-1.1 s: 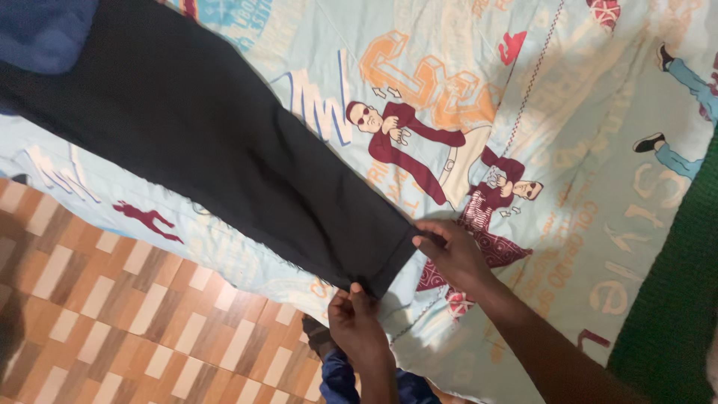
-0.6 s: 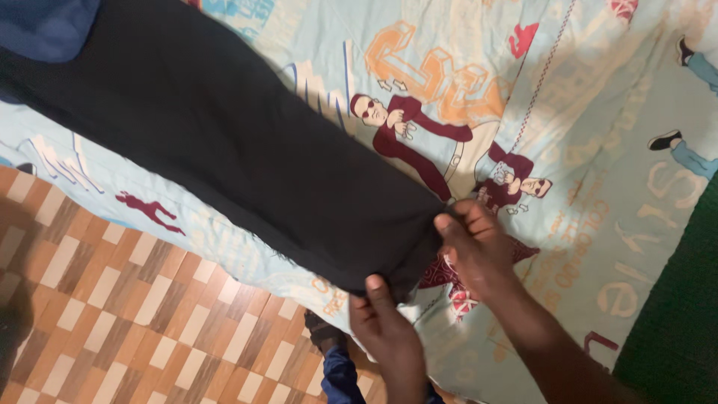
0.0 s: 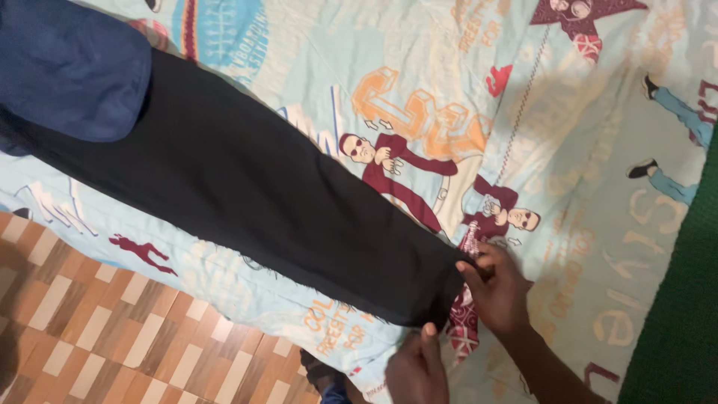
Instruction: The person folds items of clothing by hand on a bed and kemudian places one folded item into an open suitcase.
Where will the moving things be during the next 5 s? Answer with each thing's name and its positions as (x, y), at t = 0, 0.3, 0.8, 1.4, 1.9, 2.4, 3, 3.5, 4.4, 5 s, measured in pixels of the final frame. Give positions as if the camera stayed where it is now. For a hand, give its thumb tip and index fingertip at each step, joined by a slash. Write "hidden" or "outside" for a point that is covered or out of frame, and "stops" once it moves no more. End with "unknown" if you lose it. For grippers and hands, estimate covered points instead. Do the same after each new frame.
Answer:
black trousers with blue pocket lining: (213, 157) (219, 150) (219, 150) (219, 150) (219, 150) (219, 150) (219, 150) (219, 150) (221, 154) (214, 180)
left hand: (428, 325)/(431, 351) (398, 216)/(378, 188) (299, 200)/(272, 160) (138, 101)/(107, 70) (166, 106)/(134, 72) (119, 92)/(111, 67) (138, 168)/(123, 131) (98, 52)/(67, 23) (373, 309)/(382, 283) (364, 317)/(365, 283)
right hand: (461, 263)/(477, 248) (400, 248)/(405, 215) (361, 250)/(376, 208) (219, 169)/(219, 138) (222, 173)/(220, 140) (197, 157)/(198, 119) (205, 140)/(221, 97) (248, 188)/(257, 141) (438, 261)/(448, 255) (437, 233)/(434, 231)

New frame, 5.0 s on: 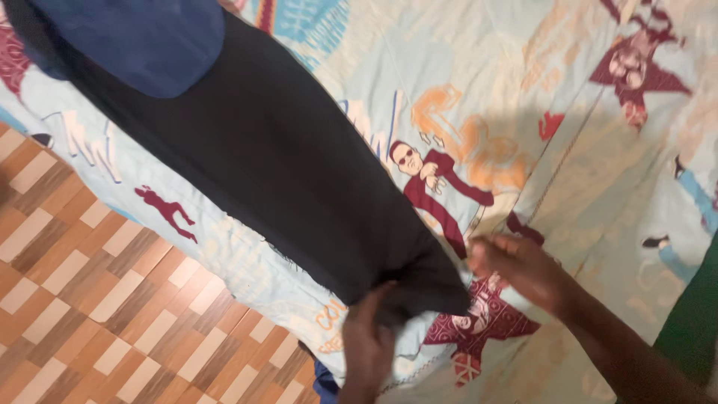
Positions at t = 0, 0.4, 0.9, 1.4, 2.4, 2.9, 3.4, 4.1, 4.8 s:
black trousers with blue pocket lining: (252, 140) (245, 128) (231, 131) (237, 129) (234, 129) (206, 90) (232, 125) stops
left hand: (382, 320)/(389, 285) (359, 256)/(358, 253) (320, 270)/(327, 285) (328, 268)/(336, 282) (305, 284)/(317, 242) (290, 205)/(277, 228) (303, 256)/(298, 266) (337, 226)/(307, 184) (248, 255)/(265, 215)
right hand: (477, 253)/(468, 250) (392, 225)/(402, 199) (396, 226)/(413, 235) (406, 218)/(418, 223) (404, 207)/(358, 200) (347, 164)/(370, 159) (359, 202)/(391, 208) (327, 251)/(310, 200) (376, 173)/(336, 165)

